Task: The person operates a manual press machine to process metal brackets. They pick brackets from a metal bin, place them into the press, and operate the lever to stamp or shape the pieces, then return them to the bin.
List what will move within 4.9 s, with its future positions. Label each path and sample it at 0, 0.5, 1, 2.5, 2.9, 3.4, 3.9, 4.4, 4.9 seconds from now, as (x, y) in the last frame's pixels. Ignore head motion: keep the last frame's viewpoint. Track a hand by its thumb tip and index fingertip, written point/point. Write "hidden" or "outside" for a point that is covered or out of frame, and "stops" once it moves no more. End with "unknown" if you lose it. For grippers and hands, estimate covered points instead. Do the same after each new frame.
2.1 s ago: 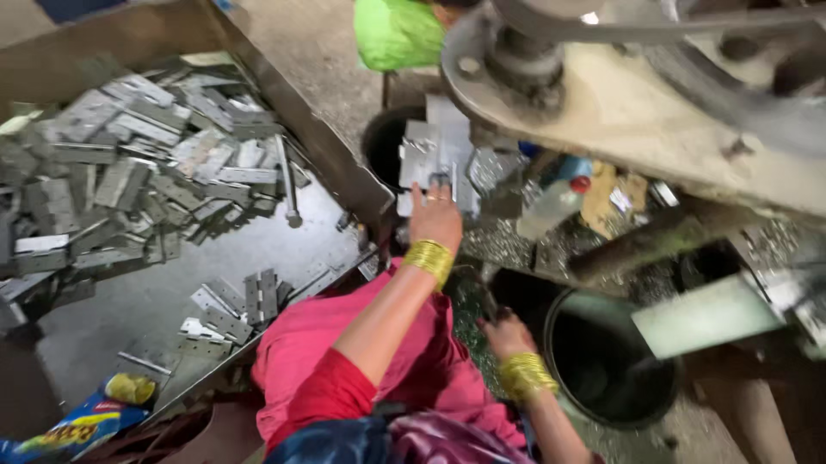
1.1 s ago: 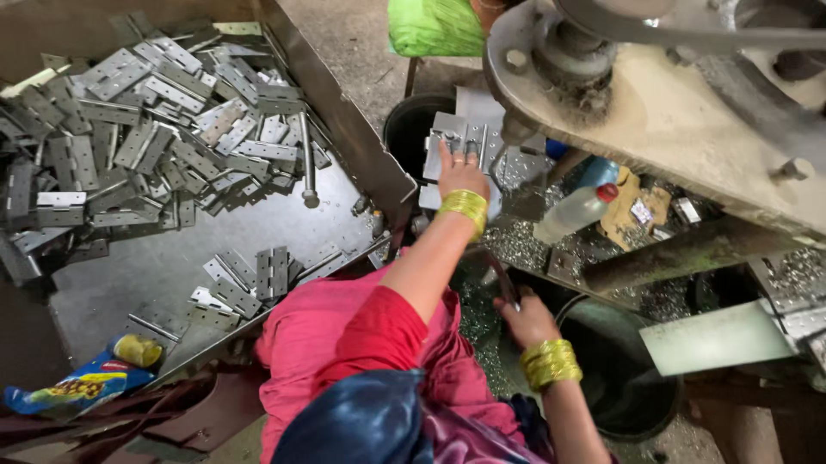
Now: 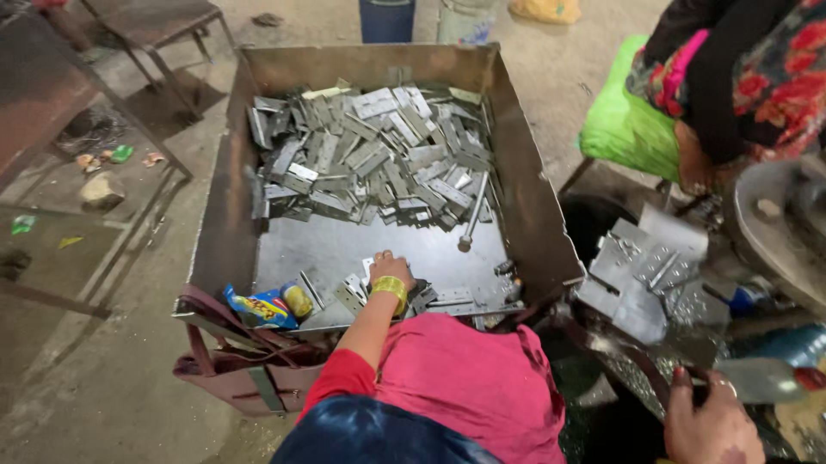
dark metal press lever: (649, 371) (638, 382) (649, 414) (655, 463) (638, 443) (616, 444) (608, 463) stops
steel hinge brackets: (421, 296) (408, 314) (480, 328) (649, 380) (649, 349) (645, 335) (652, 320) (648, 318) (653, 303)
left hand: (409, 279)/(403, 266) (414, 301)/(413, 300) (473, 324)/(476, 313) (623, 409)/(636, 388) (637, 372)/(621, 350) (634, 360)/(624, 343) (633, 339)/(628, 325) (621, 339)/(623, 317) (635, 328)/(632, 316)
right hand: (677, 372)/(702, 371) (672, 389)/(688, 395) (674, 425)/(693, 423) outside (633, 462)/(660, 461) outside outside outside outside

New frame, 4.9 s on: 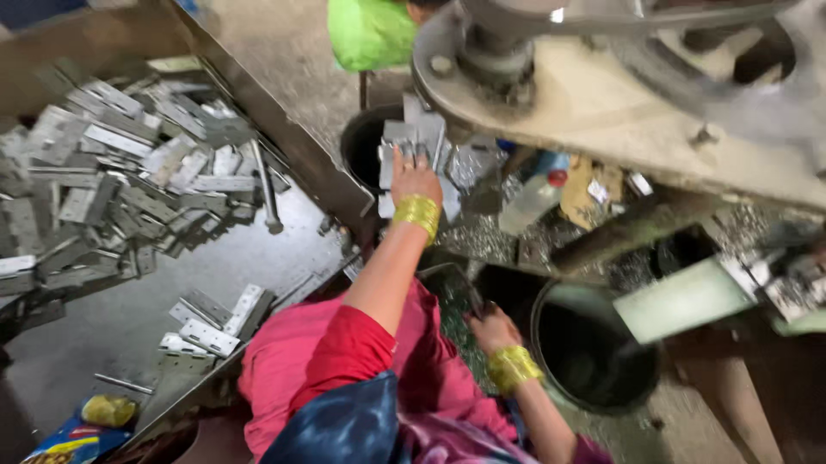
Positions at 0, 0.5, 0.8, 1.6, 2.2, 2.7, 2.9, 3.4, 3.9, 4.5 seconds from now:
dark metal press lever: (472, 296) (482, 260) (481, 280) (465, 271) (475, 296) (468, 297) (465, 319) (464, 306) (466, 294) (468, 300)
steel hinge brackets: (423, 144) (433, 168) (442, 215) (432, 197) (431, 185) (420, 185) (420, 176) (415, 168) (415, 167) (420, 145)
left hand: (430, 176)/(426, 168) (440, 205)/(435, 192) (444, 244)/(449, 231) (439, 216)/(425, 204) (442, 207)/(427, 189) (429, 213)/(417, 202) (432, 211)/(422, 195) (424, 205)/(417, 185) (421, 205)/(414, 185) (428, 185)/(424, 176)
right hand: (466, 312)/(481, 301) (488, 261)/(500, 247) (492, 270)/(500, 261) (472, 272)/(481, 265) (473, 320)/(484, 311) (466, 317)/(483, 314) (460, 325)/(477, 319) (459, 325)/(475, 313) (463, 321)/(480, 314) (464, 315)/(482, 307)

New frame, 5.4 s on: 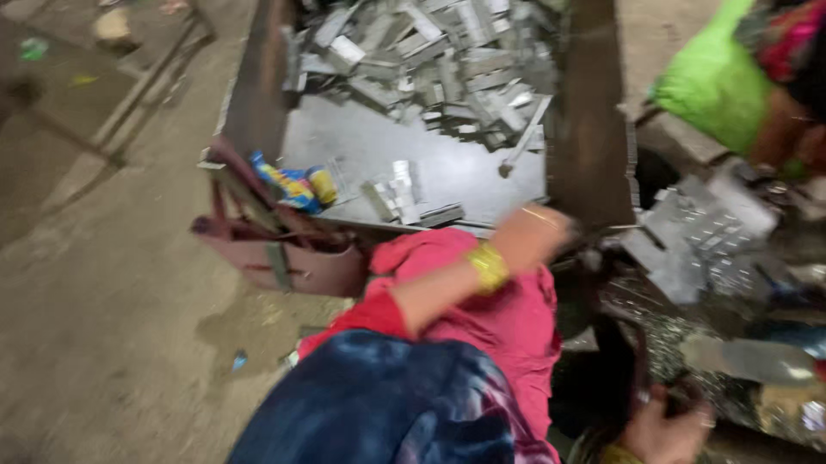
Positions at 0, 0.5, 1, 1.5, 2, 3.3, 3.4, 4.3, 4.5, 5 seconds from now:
dark metal press lever: (636, 348) (645, 312) (659, 322) (659, 312) (677, 312) (680, 317) (679, 314) (666, 376) (665, 366) (633, 379)
steel hinge brackets: (379, 200) (370, 163) (394, 175) (399, 185) (548, 264) (531, 298) (593, 286) (683, 285) (704, 278) (704, 257)
left hand: (547, 244)/(554, 237) (386, 181)/(375, 172) (400, 183)/(394, 184) (409, 193)/(409, 185) (547, 276)/(536, 256) (521, 286)/(532, 288) (587, 283)/(579, 283) (648, 309)/(650, 284) (671, 306)/(664, 282) (675, 301)/(667, 276)
right hand: (652, 388)/(681, 385) (689, 342)/(697, 345) (693, 352)/(702, 357) (679, 318)/(689, 320) (535, 304)/(573, 270) (709, 306)/(727, 293) (734, 313)/(753, 301) (643, 408)/(647, 398) (638, 404)/(644, 394) (606, 399)/(611, 409)

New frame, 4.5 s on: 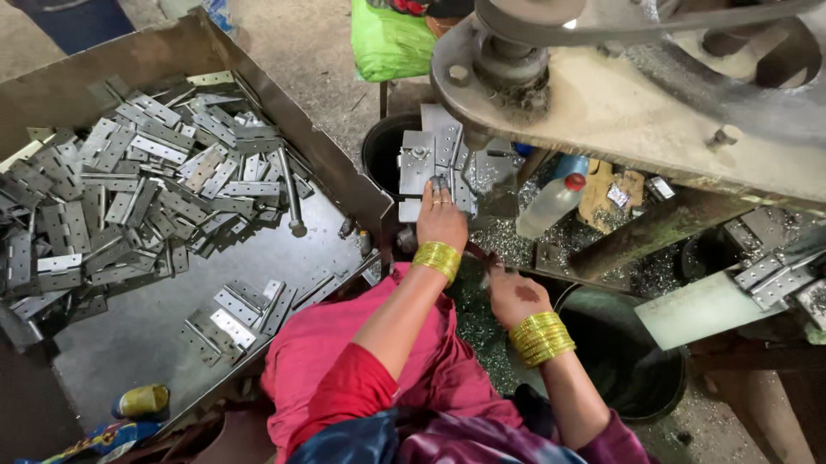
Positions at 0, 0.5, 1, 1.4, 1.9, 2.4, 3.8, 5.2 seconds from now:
dark metal press lever: (483, 255) (487, 276) (491, 280) (487, 298) (487, 295) (490, 302) (497, 259) (490, 301)
steel hinge brackets: (452, 184) (444, 171) (445, 160) (443, 160) (444, 150) (444, 154) (483, 191) (444, 173)
left hand: (459, 213)/(446, 202) (462, 207)/(447, 196) (451, 190)/(445, 183) (446, 190)/(441, 182) (450, 184)/(442, 176) (450, 191)/(446, 178) (501, 206)/(498, 205) (454, 201)/(445, 193)
right hand: (502, 287)/(501, 278) (493, 301)/(504, 302) (488, 303)/(505, 302) (481, 314)/(494, 309) (481, 309)/(495, 306) (485, 315)/(496, 312) (500, 250)/(510, 245) (483, 316)/(495, 311)

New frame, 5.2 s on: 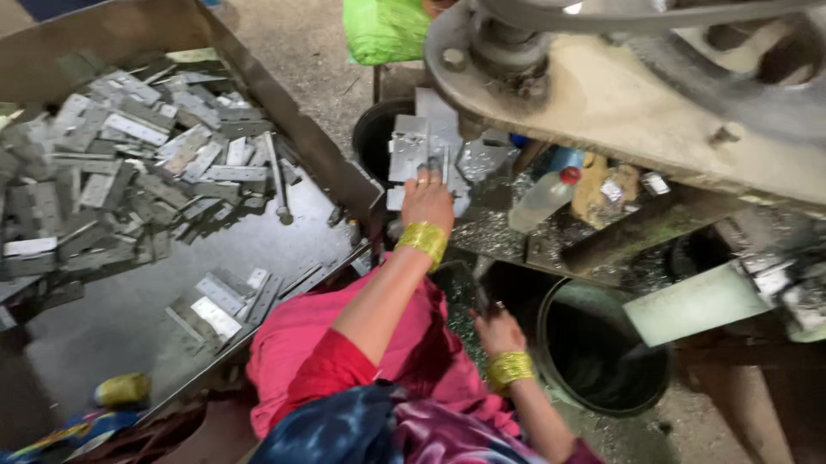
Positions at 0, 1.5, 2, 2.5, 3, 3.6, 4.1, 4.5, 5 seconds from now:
dark metal press lever: (481, 296) (466, 245) (453, 226) (456, 227) (462, 221) (478, 263) (481, 304) stops
steel hinge brackets: (439, 165) (350, 222) hidden hidden hidden hidden hidden hidden hidden
steel hinge brackets: (188, 324) (188, 324) (188, 324) (191, 304) (204, 308) (444, 201) (442, 178) (439, 165) (438, 150)
left hand: (448, 195)/(438, 186) (351, 245)/(351, 238) (239, 272)/(196, 260) (188, 320)/(178, 311) (184, 327)/(173, 318) (457, 242)/(453, 226) (448, 209)/(438, 204) (449, 198)/(437, 183) (444, 178)/(438, 167)
right hand: (474, 311)/(485, 306) (482, 234)/(496, 227) (479, 208)/(488, 206) (480, 212)/(489, 208) (471, 189)/(485, 186) (483, 262)/(494, 256) (472, 316)/(494, 305) (475, 314)/(495, 316) (474, 316)/(492, 309)

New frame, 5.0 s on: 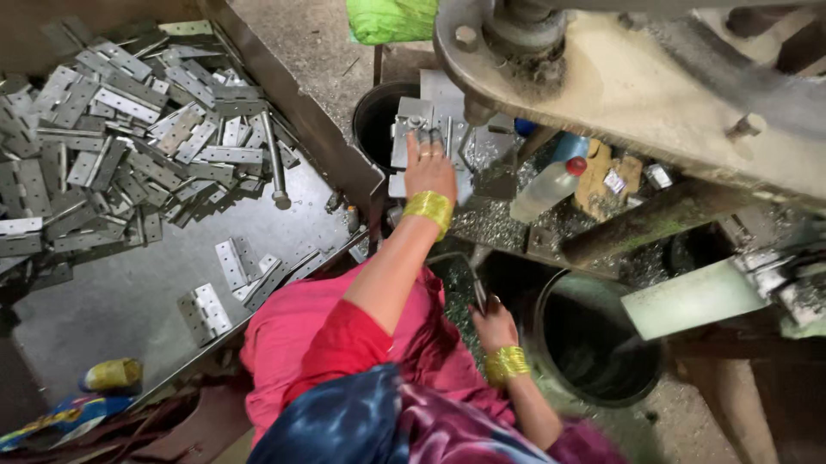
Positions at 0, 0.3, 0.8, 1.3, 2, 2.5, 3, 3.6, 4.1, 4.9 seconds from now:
dark metal press lever: (478, 291) (483, 263) (482, 251) (483, 219) (491, 239) (477, 233) (482, 261) (482, 285) (482, 279) (467, 231)
steel hinge brackets: (441, 139) (442, 129) (430, 131) (447, 141) (457, 165) (443, 160) (442, 147) (441, 131) (442, 116) (329, 202)
left hand: (447, 167)/(441, 156) (444, 157)/(441, 149) (443, 160)/(440, 148) (451, 180)/(447, 160) (461, 178)/(453, 180) (457, 185)/(443, 169) (455, 188)/(451, 182) (447, 161)/(442, 157) (449, 152)/(446, 146) (317, 215)/(319, 205)
right hand: (471, 298)/(488, 292) (480, 289)/(500, 284) (490, 261)/(509, 244) (500, 211)/(510, 200) (503, 223)/(512, 216) (487, 248)/(500, 236) (480, 292)/(493, 286) (475, 301)/(493, 296) (474, 296)/(491, 292) (489, 250)/(504, 244)

